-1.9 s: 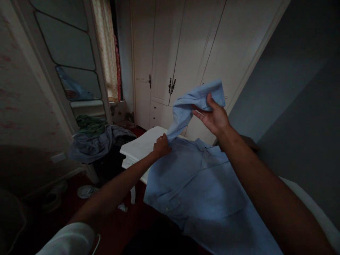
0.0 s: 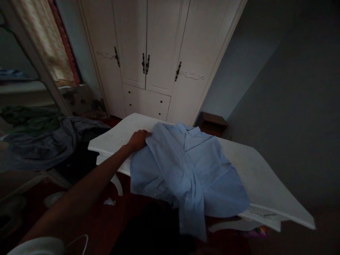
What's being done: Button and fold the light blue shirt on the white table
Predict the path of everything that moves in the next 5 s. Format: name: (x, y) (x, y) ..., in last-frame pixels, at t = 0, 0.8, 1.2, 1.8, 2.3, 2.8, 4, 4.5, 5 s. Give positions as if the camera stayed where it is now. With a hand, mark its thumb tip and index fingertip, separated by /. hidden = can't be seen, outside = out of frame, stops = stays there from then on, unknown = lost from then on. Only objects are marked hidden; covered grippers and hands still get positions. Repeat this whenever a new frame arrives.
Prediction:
left hand: (149, 139)/(153, 135) (140, 141)/(144, 140) (140, 142)/(144, 138) (142, 134)/(144, 139) (149, 138)/(146, 140) (148, 142)/(143, 140) (153, 141)/(158, 136) (160, 144)/(159, 136) (167, 149)/(161, 134)

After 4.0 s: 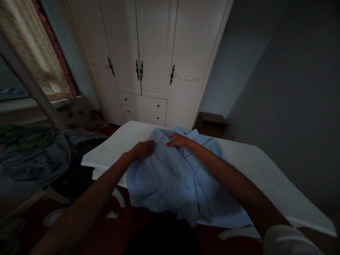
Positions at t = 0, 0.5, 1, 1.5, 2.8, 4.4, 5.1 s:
left hand: (151, 150)/(157, 144) (159, 153)/(158, 143) (166, 157)/(159, 141) (159, 140)/(155, 142) unknown

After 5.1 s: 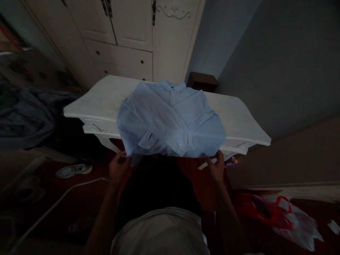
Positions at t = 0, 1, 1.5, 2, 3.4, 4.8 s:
light blue shirt: (171, 122) (168, 127) (170, 133) (166, 133) (169, 128) (174, 103)
left hand: (132, 155)/(129, 153) (127, 174)/(134, 168) (118, 169)/(128, 163) (130, 164)/(137, 158) (118, 143)/(135, 131) (139, 68)/(145, 68)
right hand: (206, 155)/(213, 149) (195, 170)/(190, 166) (209, 164)/(202, 161) (199, 157)/(194, 155) (205, 146)/(201, 147) (202, 86)/(201, 87)

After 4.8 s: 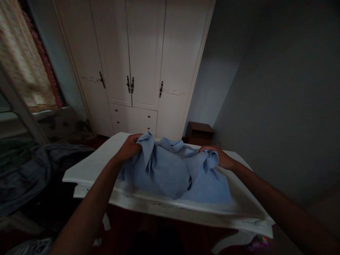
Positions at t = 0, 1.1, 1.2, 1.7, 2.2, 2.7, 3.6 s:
light blue shirt: (175, 171) (171, 171) (171, 171) (170, 171) (170, 169) (169, 165) (166, 164)
left hand: (146, 146)/(151, 142) (143, 141)/(139, 142) (144, 140)/(140, 141) (144, 137)/(139, 137) (138, 150)/(130, 143) (121, 180)/(115, 174) unknown
right hand: (200, 159)/(199, 157) (205, 152)/(207, 152) (206, 153)/(207, 153) (205, 148)/(207, 148) (180, 157)/(179, 150) (203, 172)/(202, 174) (225, 194)/(230, 198)

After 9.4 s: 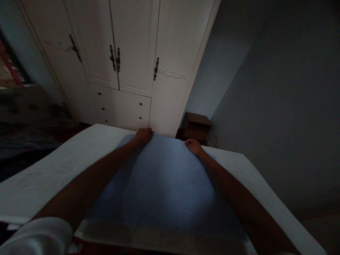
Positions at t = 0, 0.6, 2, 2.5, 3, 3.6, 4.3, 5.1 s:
light blue shirt: (162, 183) (162, 183) (162, 183) (162, 183) (162, 183) (162, 183) (167, 188) (166, 189)
left hand: (153, 132)/(151, 135) (170, 146)/(170, 140) (146, 141)/(143, 138) (126, 126)/(132, 134) (126, 142)/(125, 143) (58, 235)/(50, 213) (59, 218)/(67, 207) (51, 221)/(63, 211)
right hand: (185, 142)/(183, 146) (174, 141)/(174, 136) (192, 151)/(198, 148) (194, 152)/(198, 148) (194, 153)/(200, 149) (165, 223)/(166, 187) (171, 232)/(169, 195) (172, 230)/(170, 196)

